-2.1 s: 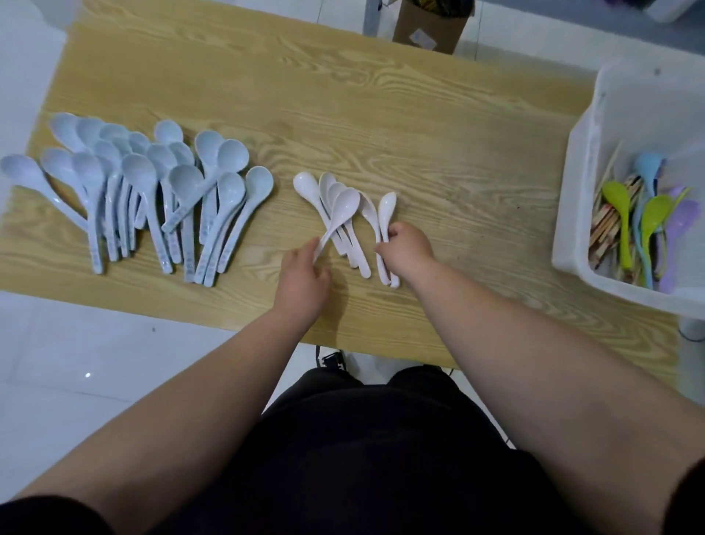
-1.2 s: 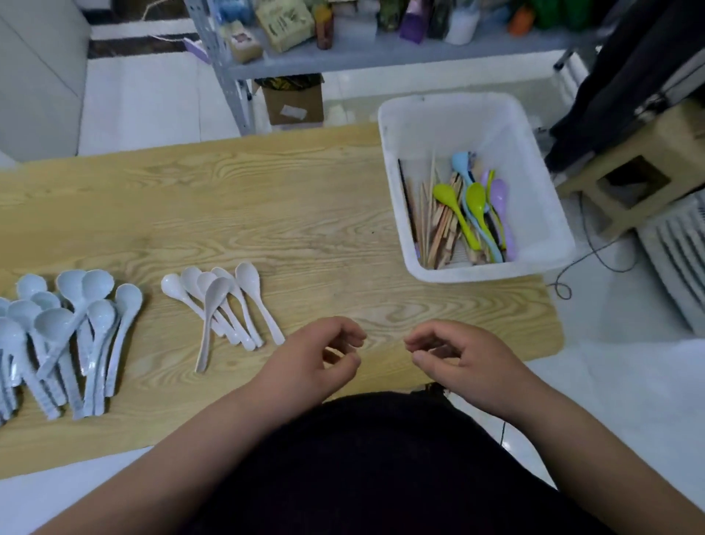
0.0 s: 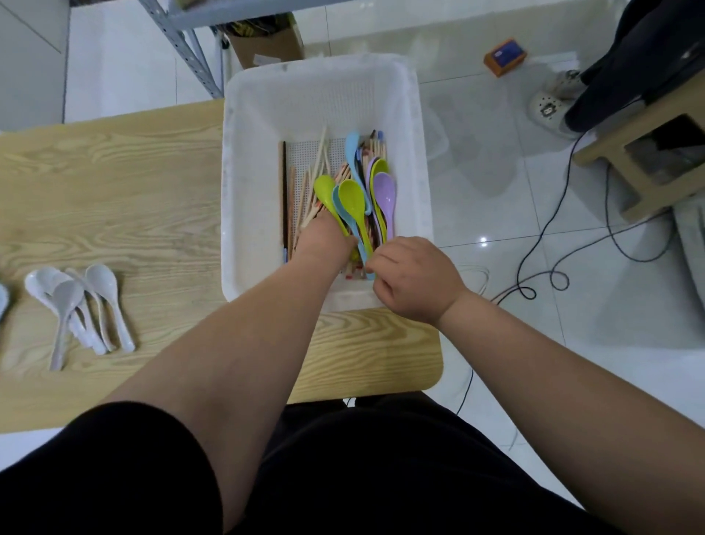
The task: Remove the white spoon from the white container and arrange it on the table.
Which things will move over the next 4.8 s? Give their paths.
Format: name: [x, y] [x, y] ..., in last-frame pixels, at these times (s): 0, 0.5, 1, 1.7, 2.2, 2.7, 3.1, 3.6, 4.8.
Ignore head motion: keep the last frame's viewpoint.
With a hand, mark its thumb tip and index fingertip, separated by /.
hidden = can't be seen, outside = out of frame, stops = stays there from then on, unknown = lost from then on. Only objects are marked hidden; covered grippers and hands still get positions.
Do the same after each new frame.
white spoon: [62, 317] [62, 317] [62, 317] [62, 317] [62, 317] [62, 317] [62, 317] [56, 308] [49, 328]
green spoon: [329, 199] [330, 194] [304, 212] [272, 218] [175, 287] [140, 320] [144, 301] [149, 296] [151, 299]
blue spoon: [349, 223] [349, 223] [356, 232] [339, 198] [191, 249] [149, 293] [171, 267] [158, 269] [158, 269]
green spoon: [356, 213] [356, 213] [353, 205] [348, 200] [207, 261] [168, 309] [187, 278] [170, 271] [171, 280]
left hand: [355, 238]/[340, 228] [356, 229]/[346, 237] [317, 246]/[313, 241] [289, 250]/[290, 236] [208, 319]/[198, 294] [161, 343]/[158, 330] [152, 325]/[153, 316] [114, 353]/[119, 319] [148, 365]/[159, 342]
right hand: [383, 274]/[379, 274] [386, 270]/[385, 273] [366, 250]/[371, 238] [330, 232]/[339, 239] [189, 303]/[211, 293] [164, 333]/[172, 332] [177, 311]/[189, 301] [165, 339]/[159, 299] [183, 369]/[181, 358]

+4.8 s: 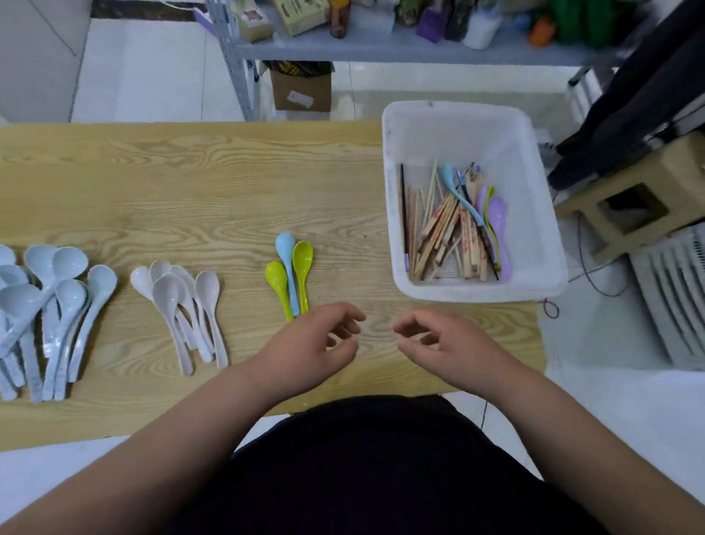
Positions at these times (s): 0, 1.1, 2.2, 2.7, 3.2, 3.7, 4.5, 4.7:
blue spoon: [457, 191] [458, 190] [445, 213] [435, 210] [476, 196] [471, 239] [473, 245] [420, 256]
purple spoon: [484, 202] [484, 202] [484, 202] [491, 222] [516, 178] [501, 200] [486, 271] [441, 282]
green spoon: [488, 215] [488, 215] [488, 215] [495, 232] [506, 199] [504, 209] [500, 253] [445, 260]
purple spoon: [499, 228] [499, 228] [499, 228] [508, 238] [516, 214] [514, 217] [497, 269] [450, 277]
left hand: [351, 341]/[362, 319] [477, 215]/[467, 220] [449, 264]/[447, 254] [446, 264]/[439, 247] [491, 227]/[484, 247] [506, 246]/[505, 255] [506, 272]/[501, 268] [451, 283]/[452, 276]
right hand: [398, 342]/[392, 332] [525, 261]/[514, 249] [501, 204]/[479, 195] [498, 213]/[486, 209] [520, 182]/[515, 171] [514, 203]/[510, 199] [494, 268]/[488, 266] [450, 276]/[441, 275]

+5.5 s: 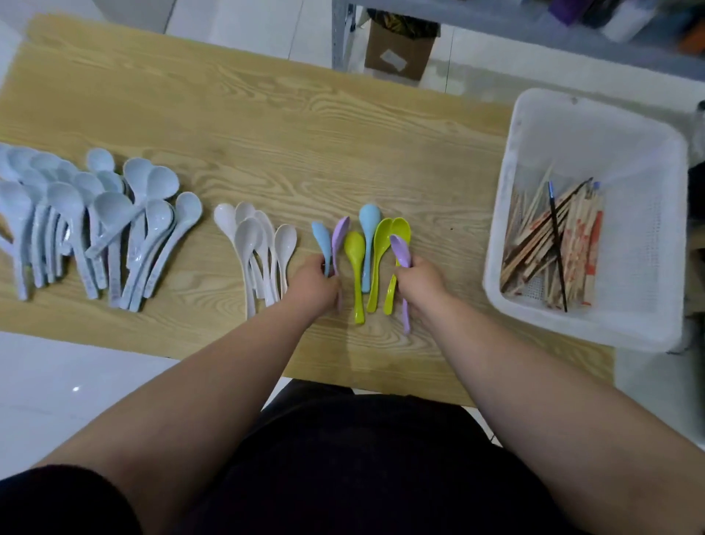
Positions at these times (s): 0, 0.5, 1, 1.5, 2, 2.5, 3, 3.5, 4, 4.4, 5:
blue spoon: [324, 244] [323, 248] [322, 264] stops
purple spoon: [403, 270] [377, 278] [392, 300] [392, 279] stops
white plastic container: [587, 218] [587, 218] [587, 218] [595, 230] [621, 264] [627, 270] [592, 260] [589, 259] [585, 259] [600, 262] [629, 268]
bunch of chopsticks: hidden hidden hidden [515, 252] [515, 252] [515, 252] [515, 252] [529, 247] [542, 255] [560, 246] [424, 267]
left hand: [337, 278]/[338, 271] [343, 299]/[346, 270] [394, 292]/[407, 260] [522, 313]/[495, 245] [551, 354]/[523, 285] [559, 358]/[544, 292] [575, 295]/[555, 268] [563, 281]/[532, 254] [579, 276]/[563, 277] [607, 267]/[595, 273] [446, 292]/[436, 295]
right hand: [397, 273]/[390, 268] [379, 292]/[375, 271] [460, 307]/[449, 273] [601, 329]/[577, 316] [630, 367]/[601, 344] [631, 372]/[608, 356] [650, 337]/[633, 308] [655, 338]/[629, 318] [639, 336]/[627, 313] [614, 335]/[604, 317] [580, 340]/[577, 359]

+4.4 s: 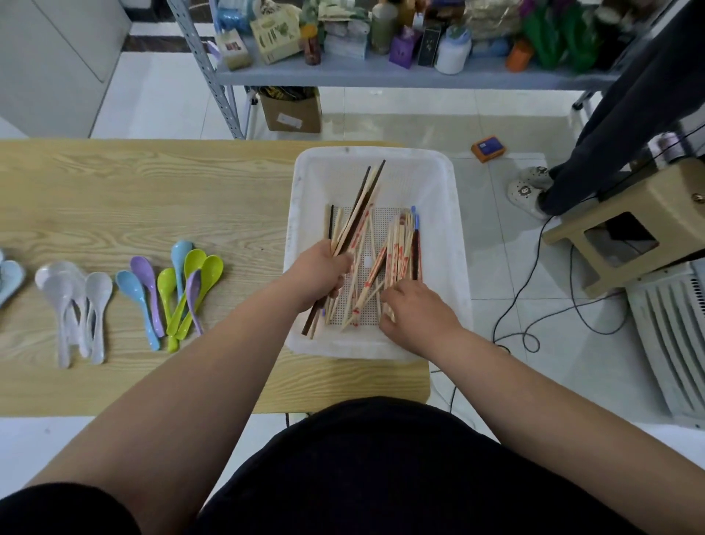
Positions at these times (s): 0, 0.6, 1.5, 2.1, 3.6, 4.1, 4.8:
bunch of chopsticks: [344, 245] [236, 287] [261, 288] [257, 296] stops
bunch of chopsticks: [336, 229] [336, 229] [336, 229] [336, 229] [353, 241] [237, 249] [248, 296]
left hand: [348, 253]/[343, 261] [234, 304]/[231, 309] [261, 331]/[261, 297] [346, 291]/[334, 254] [348, 265]/[340, 267] [244, 275]/[237, 290] [253, 345]/[262, 310]
right hand: [383, 314]/[385, 300] [338, 323]/[350, 342] [342, 323]/[351, 343] [417, 314]/[414, 300] [412, 313]/[412, 308] [353, 323]/[369, 337] [367, 322]/[379, 343]

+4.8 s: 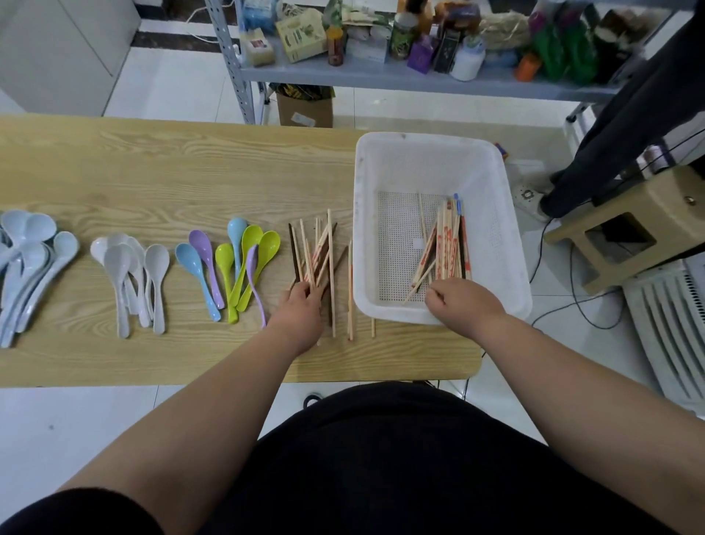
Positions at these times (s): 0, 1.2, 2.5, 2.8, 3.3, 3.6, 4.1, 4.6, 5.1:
bunch of chopsticks: [308, 270] [336, 256] hidden hidden hidden hidden hidden hidden hidden
bunch of chopsticks: [443, 246] [445, 252] [412, 201] [313, 194] [303, 276] [311, 265] [315, 256] [330, 258] [330, 258]
left hand: [312, 318]/[317, 286] [443, 265]/[420, 248] [405, 217]/[411, 211] [316, 212]/[321, 203] [307, 280]/[299, 275] [313, 298]/[310, 266] [314, 287]/[308, 261] [404, 223]/[403, 211] [441, 268]/[417, 250]
right hand: [432, 292]/[445, 310] [478, 288]/[479, 293] [442, 289]/[441, 288] [401, 293]/[412, 307] [410, 293]/[420, 310] [411, 294]/[422, 311] [410, 294]/[418, 307] [490, 291]/[483, 286] [488, 293]/[485, 292]

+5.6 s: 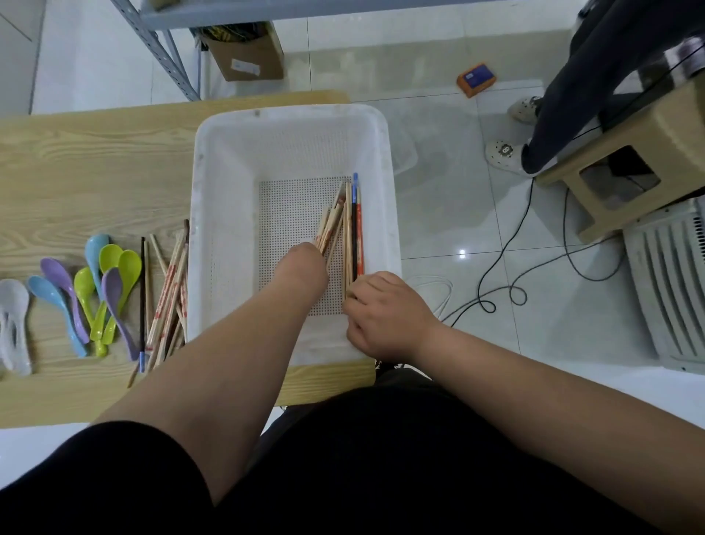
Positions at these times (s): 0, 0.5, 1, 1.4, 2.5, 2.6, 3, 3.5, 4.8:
bunch of chopsticks: [328, 229] [309, 230] [141, 220] [165, 284] [154, 295] stops
bunch of chopsticks: [355, 229] [355, 229] [355, 229] [355, 229] [355, 229] [355, 229] [350, 239] [334, 223] [333, 226]
left hand: [312, 269]/[308, 264] [300, 264]/[295, 263] [158, 262]/[162, 251] [163, 317]/[162, 299] [206, 273]/[202, 240] [261, 269]/[260, 236] [345, 260]/[326, 235] [345, 258]/[306, 239] [313, 266]/[310, 258]
right hand: [354, 317]/[360, 313] [354, 314]/[359, 309] [298, 323]/[311, 343] [303, 324]/[316, 342] [362, 300]/[356, 286] [366, 300]/[358, 278] [362, 301]/[357, 264] [358, 306]/[355, 278] [352, 309]/[352, 291]

